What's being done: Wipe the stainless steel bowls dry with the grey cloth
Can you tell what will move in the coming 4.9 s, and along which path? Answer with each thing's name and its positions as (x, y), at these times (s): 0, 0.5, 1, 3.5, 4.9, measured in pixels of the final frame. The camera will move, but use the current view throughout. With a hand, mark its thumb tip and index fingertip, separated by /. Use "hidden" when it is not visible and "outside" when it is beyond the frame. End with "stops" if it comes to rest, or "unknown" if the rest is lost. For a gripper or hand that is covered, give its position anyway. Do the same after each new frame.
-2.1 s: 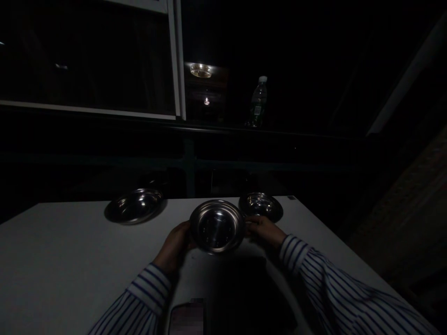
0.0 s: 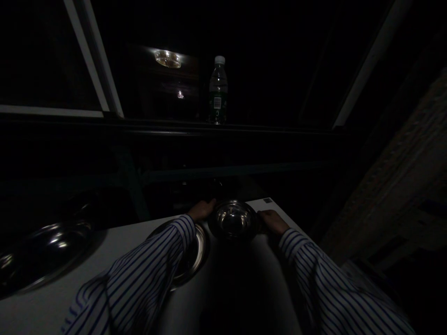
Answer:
stainless steel bowl: (234, 220) (221, 210) (180, 230) (181, 248) (242, 227)
left hand: (217, 199)/(215, 214) (201, 184)/(201, 198) (154, 204)/(155, 219) (149, 237)/(167, 236) (203, 234)/(207, 239)
right hand: (253, 210)/(254, 221) (246, 195)/(245, 204) (211, 211)/(210, 219) (204, 223)/(197, 231) (271, 220)/(266, 218)

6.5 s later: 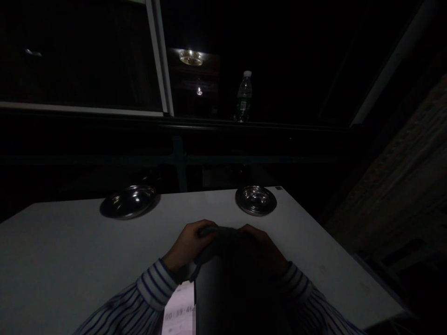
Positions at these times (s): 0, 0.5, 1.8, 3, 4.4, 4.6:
grey cloth: (225, 248) (225, 244) (233, 250) (237, 260) (248, 265) (248, 265)
left hand: (218, 233)/(219, 231) (208, 233)/(210, 230) (225, 235)/(228, 236) (179, 265)/(182, 257) (119, 279)/(127, 281) (103, 263)/(112, 260)
right hand: (241, 239)/(239, 240) (242, 233)/(238, 227) (242, 238)/(237, 234) (253, 282)/(247, 265) (227, 290)/(229, 286) (213, 264)/(208, 255)

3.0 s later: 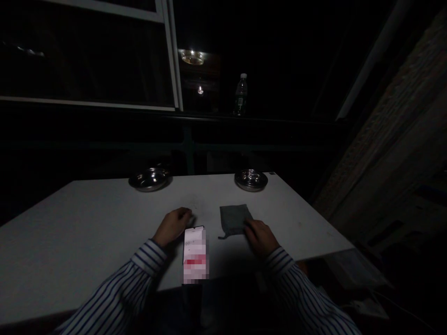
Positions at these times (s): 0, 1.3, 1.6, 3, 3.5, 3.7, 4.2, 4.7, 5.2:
stainless steel bowl: (150, 179) (150, 179) (150, 179) (153, 183) (154, 182) (153, 181) (151, 173) (165, 170) (192, 189)
left hand: (194, 213)/(194, 213) (154, 219)/(157, 223) (142, 209)/(146, 211) (130, 183)/(136, 184) (131, 181)/(135, 180) (130, 178)/(133, 177) (128, 171)/(127, 169) (146, 175)/(146, 175) (175, 192)/(172, 188)
right hand: (246, 228)/(243, 221) (227, 241)/(229, 240) (217, 216)/(213, 214) (170, 176)/(173, 178) (172, 176)/(174, 178) (172, 176)/(174, 178) (172, 170)/(172, 171) (183, 166)/(186, 166) (211, 186)/(211, 185)

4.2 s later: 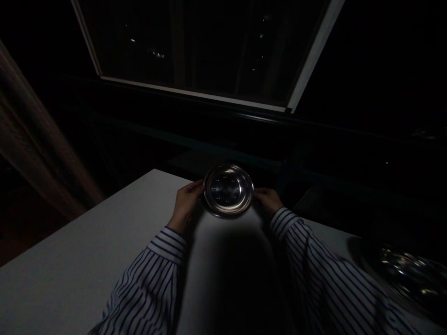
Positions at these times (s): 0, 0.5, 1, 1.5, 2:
stainless steel bowl: (228, 191) (264, 207) (307, 264) (302, 274) (296, 271)
left hand: (209, 185)/(207, 179) (231, 203)/(228, 199) (266, 250)/(254, 229) (266, 260)/(258, 245) (263, 258)/(257, 250)
right hand: (251, 191)/(250, 192) (293, 211)/(293, 209) (336, 269)/(328, 259) (405, 327)/(378, 305) outside

